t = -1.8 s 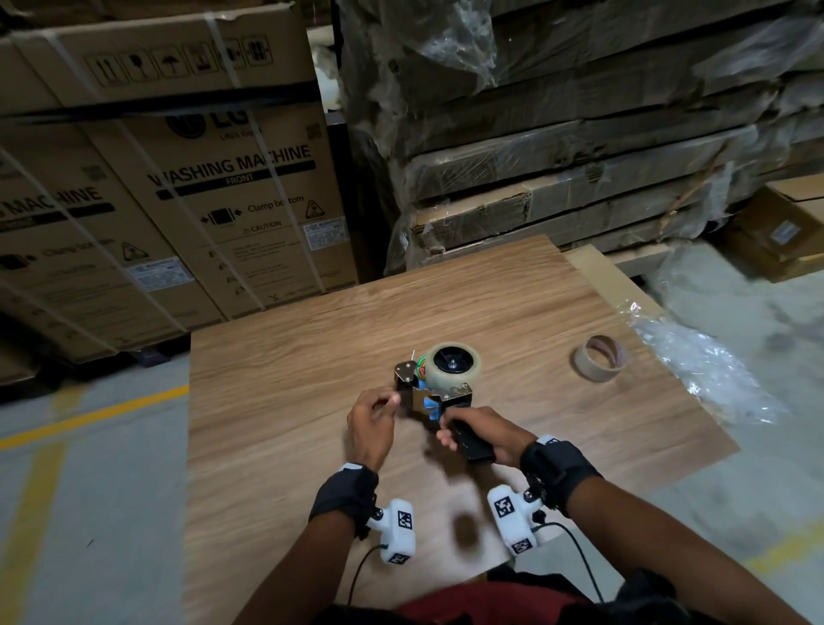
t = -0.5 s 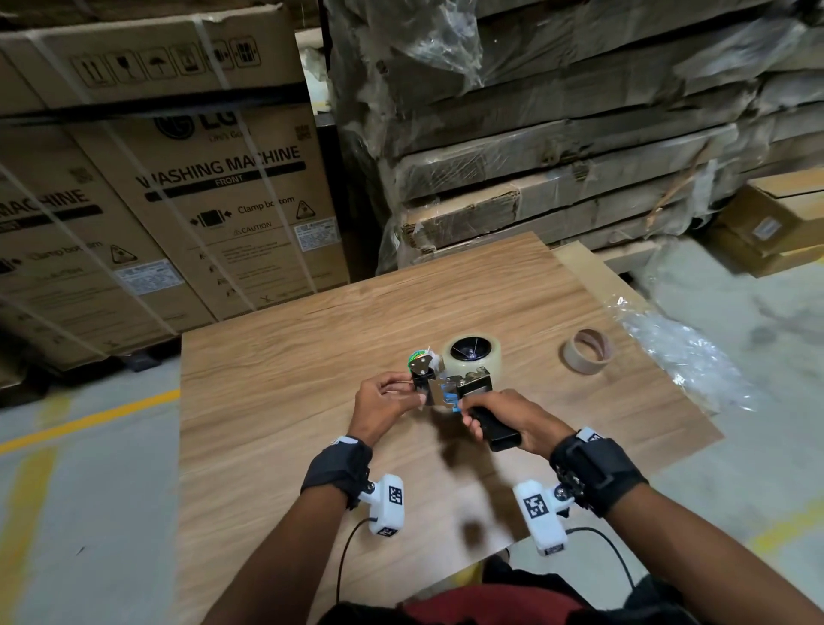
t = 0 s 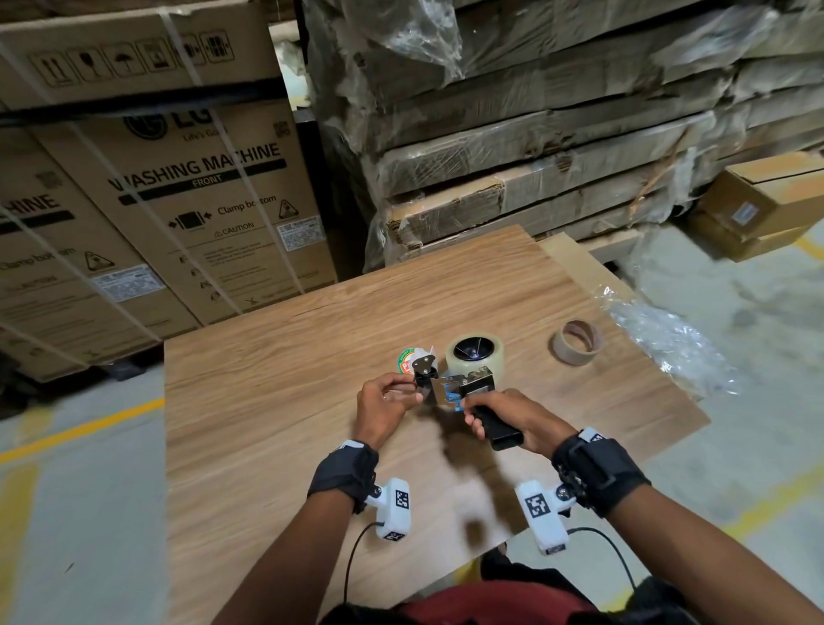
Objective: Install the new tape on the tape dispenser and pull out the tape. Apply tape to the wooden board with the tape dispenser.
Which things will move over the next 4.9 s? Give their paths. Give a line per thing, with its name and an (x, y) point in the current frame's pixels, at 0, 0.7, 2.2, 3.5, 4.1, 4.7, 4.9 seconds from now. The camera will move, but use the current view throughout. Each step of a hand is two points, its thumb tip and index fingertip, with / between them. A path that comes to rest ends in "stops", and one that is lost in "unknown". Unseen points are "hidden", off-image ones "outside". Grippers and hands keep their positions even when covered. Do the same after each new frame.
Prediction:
tape dispenser with clear tape roll: (466, 379) (458, 372) (469, 376) (449, 416) (471, 460) stops
left hand: (420, 403)/(411, 384) (404, 394)/(400, 369) (409, 406)/(422, 402) (404, 435)/(409, 424) (411, 436)/(423, 404) (431, 471)/(430, 450) (429, 468)/(427, 452)
right hand: (463, 408)/(464, 411) (454, 394)/(456, 397) (460, 417)/(473, 438) (452, 470)/(473, 480) (475, 523)/(503, 532) (469, 517)/(488, 525) (471, 516)/(490, 519)

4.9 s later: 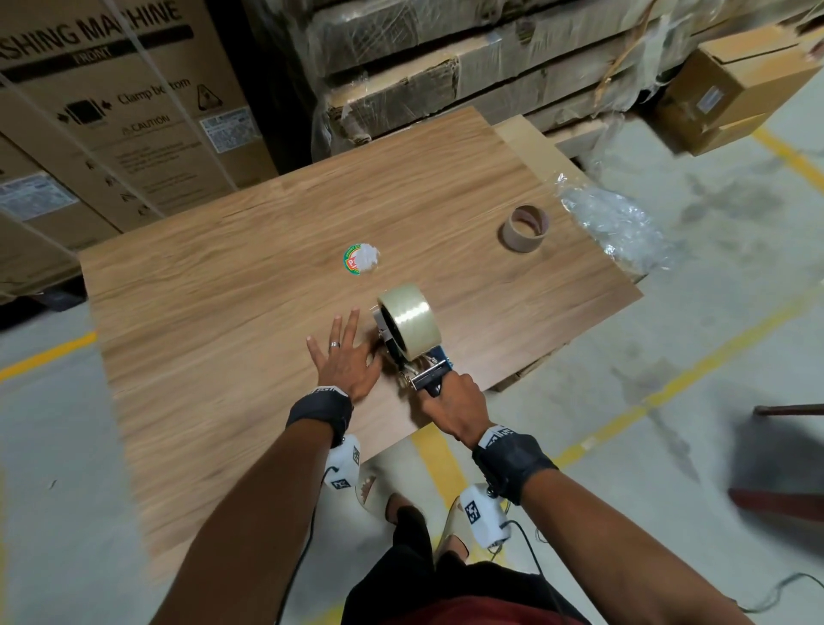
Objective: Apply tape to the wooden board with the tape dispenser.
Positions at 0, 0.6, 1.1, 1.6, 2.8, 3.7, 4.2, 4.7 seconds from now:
tape dispenser with clear tape roll: (413, 340) (438, 381) (439, 381) (446, 389) (470, 440) (463, 444) (505, 431) (513, 360)
left hand: (378, 355)/(377, 343) (385, 360)/(390, 333) (399, 388)/(400, 370) (399, 388)/(398, 368) (392, 403)/(415, 371) (393, 405)/(416, 371) (391, 406)/(415, 371) (395, 413)/(398, 373)
right hand: (417, 391)/(437, 394) (442, 437)/(463, 445) (445, 438)/(452, 460) (455, 452)/(462, 462) (481, 503)/(482, 506) (476, 501)/(492, 511) (532, 486)/(539, 481) (507, 413)/(534, 437)

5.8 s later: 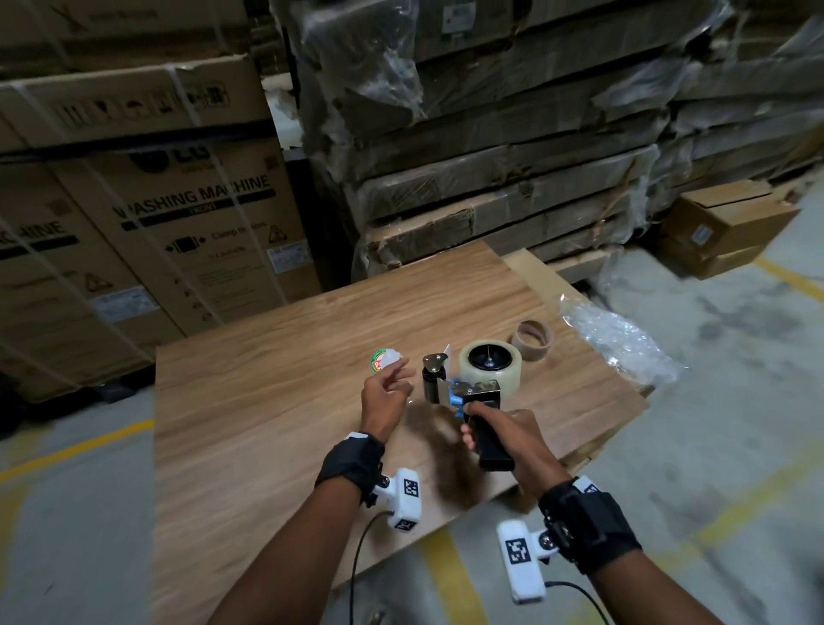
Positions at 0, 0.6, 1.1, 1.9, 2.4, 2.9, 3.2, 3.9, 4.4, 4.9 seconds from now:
tape dispenser with clear tape roll: (478, 389) (455, 360) (429, 348) (428, 302) (437, 298) (439, 302) (436, 302) (434, 301) (436, 288) (438, 290)
left hand: (406, 389)/(406, 366) (403, 365)/(403, 359) (381, 359)/(391, 348) (380, 335)/(386, 321) (389, 318)/(388, 312) (383, 318)/(386, 311) (380, 313)/(386, 308) (364, 303)/(373, 295) (349, 319)/(361, 310) (353, 329)/(365, 322)
right hand: (469, 409)/(467, 421) (445, 382)/(445, 395) (418, 368)/(419, 382) (421, 322)/(421, 332) (432, 314)/(430, 325) (435, 317)/(433, 328) (440, 314)/(436, 325) (439, 311)/(437, 319) (432, 300)/(436, 315) (435, 313)/(443, 326)

